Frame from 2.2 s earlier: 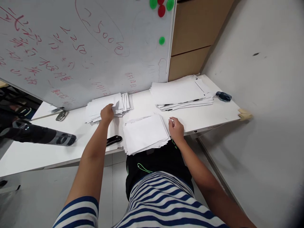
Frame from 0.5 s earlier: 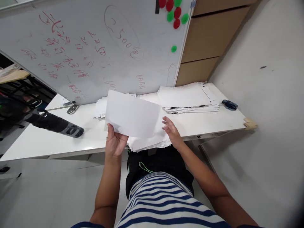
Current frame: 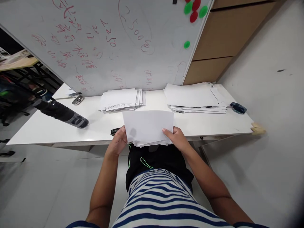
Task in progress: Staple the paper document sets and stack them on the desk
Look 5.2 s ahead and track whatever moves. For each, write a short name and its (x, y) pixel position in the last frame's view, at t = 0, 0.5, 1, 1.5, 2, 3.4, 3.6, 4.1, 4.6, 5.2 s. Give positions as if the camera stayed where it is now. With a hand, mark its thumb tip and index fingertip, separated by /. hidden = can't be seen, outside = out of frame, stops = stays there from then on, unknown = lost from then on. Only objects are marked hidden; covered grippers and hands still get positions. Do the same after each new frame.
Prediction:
black stapler: (115, 132) (115, 132) (115, 132) (115, 132) (123, 129) (115, 132) (114, 133) (121, 131) stops
blank white paper set: (148, 126) (152, 130) (151, 130) (155, 135) (152, 134) (136, 139) (136, 139) (137, 137) (150, 135) (151, 131)
left hand: (124, 127)/(131, 123) (139, 132)/(140, 131) (138, 133)/(137, 131) (139, 138)/(138, 132) (123, 131)/(120, 125) (130, 120)/(128, 118) (129, 119)/(127, 117) (114, 127)/(117, 132) stops
right hand: (162, 128)/(160, 128) (166, 129)/(165, 127) (166, 132)/(164, 132) (169, 137)/(167, 134) (164, 135)/(162, 133) (142, 142)/(142, 143) (141, 144)/(141, 145) (147, 140)/(147, 143) (161, 137)/(159, 136) (166, 130)/(171, 124)

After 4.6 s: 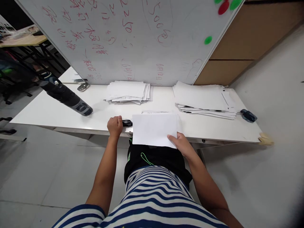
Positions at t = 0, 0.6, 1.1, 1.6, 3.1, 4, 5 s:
printed paper set: (126, 90) (126, 90) (126, 90) (128, 88) (126, 81) (130, 86) (159, 121)
left hand: (119, 117)/(120, 123) (119, 117)/(120, 123) (121, 116)/(121, 122) (136, 97)/(131, 92) (127, 87)/(125, 89) (135, 89)/(133, 91) (129, 118)/(141, 115)
right hand: (167, 134)/(164, 133) (171, 128)/(177, 123) (185, 121)/(188, 117) (186, 120)/(190, 116) (185, 120)/(188, 116) (186, 120)/(187, 116) (175, 125)/(172, 121)

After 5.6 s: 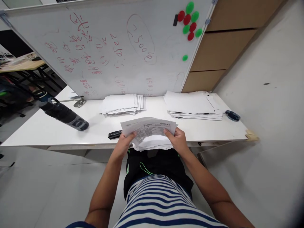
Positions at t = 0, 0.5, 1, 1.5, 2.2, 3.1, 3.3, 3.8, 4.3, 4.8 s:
black stapler: (115, 134) (115, 134) (115, 134) (121, 134) (119, 133) (117, 133) (119, 136) (122, 136) (113, 135) (120, 134)
printed paper set: (149, 128) (152, 129) (150, 137) (151, 137) (143, 135) (139, 137) stops
left hand: (137, 132)/(137, 126) (144, 136)/(143, 132) (139, 139)/(140, 137) (122, 133)/(120, 127) (118, 135)/(117, 130) (119, 136)/(118, 131) (121, 138)/(121, 131) (124, 120)/(124, 121) (131, 122)/(128, 120) (119, 124)/(114, 118)
right hand: (164, 130)/(163, 128) (160, 134)/(159, 131) (161, 139)/(160, 137) (157, 138)/(157, 135) (150, 135)/(151, 132) (147, 136)/(146, 134) (144, 136)/(143, 132) (147, 134)/(145, 132) (146, 138)/(145, 134) (148, 139)/(145, 135)

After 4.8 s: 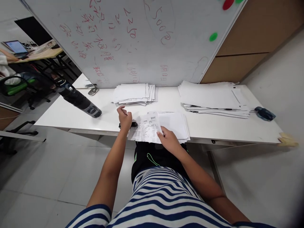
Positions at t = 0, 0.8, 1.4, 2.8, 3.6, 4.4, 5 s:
printed paper set: (146, 128) (160, 128) (164, 127) stops
left hand: (129, 114)/(124, 108) (127, 113)/(121, 108) (144, 130)/(146, 123) (149, 128)/(149, 121) (144, 120)/(142, 114) (143, 96)/(137, 92) (138, 93)/(136, 97)
right hand: (158, 132)/(154, 126) (175, 133)/(172, 133) (183, 129)/(179, 126) (183, 125)/(183, 121) (184, 119)/(184, 114) (191, 119)/(188, 116) (192, 119)/(188, 116)

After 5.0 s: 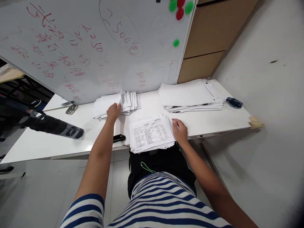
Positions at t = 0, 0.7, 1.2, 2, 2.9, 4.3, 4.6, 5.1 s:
blank white paper set: (109, 103) (111, 101) (114, 101) (124, 106) (152, 135) (148, 151) (148, 148) (139, 142)
left hand: (120, 104)/(119, 108) (116, 104)/(116, 108) (121, 106)/(119, 105) (113, 112)/(119, 108) (136, 138)/(136, 127) (133, 150)/(133, 144) (121, 146)/(118, 140) (119, 141)/(115, 138)
right hand: (174, 122)/(172, 119) (174, 122)/(171, 119) (174, 121)/(171, 120) (168, 126)/(171, 116) (164, 131)/(165, 127) (161, 148)/(160, 142) (158, 144)/(157, 139) (150, 140)/(149, 136)

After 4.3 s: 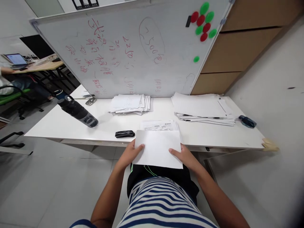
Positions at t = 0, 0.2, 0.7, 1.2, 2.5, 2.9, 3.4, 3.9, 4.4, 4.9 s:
blank white paper set: (158, 148) (157, 145) (149, 139) (146, 137) (147, 139) (147, 138) (151, 139) (161, 137) (161, 138) (157, 134)
left hand: (143, 145)/(143, 140) (132, 140)/(130, 134) (129, 136)/(126, 133) (125, 137)/(125, 131) (130, 119)/(130, 119) (126, 132)/(127, 130) (125, 134)/(125, 130) stops
right hand: (169, 149)/(168, 143) (167, 145)/(166, 141) (159, 140)/(158, 137) (154, 138)/(154, 135) (156, 140)/(154, 139) (157, 139)/(155, 137) (163, 139)/(160, 137) (176, 138)/(173, 136) (175, 138)/(172, 137) (174, 135)/(176, 127)

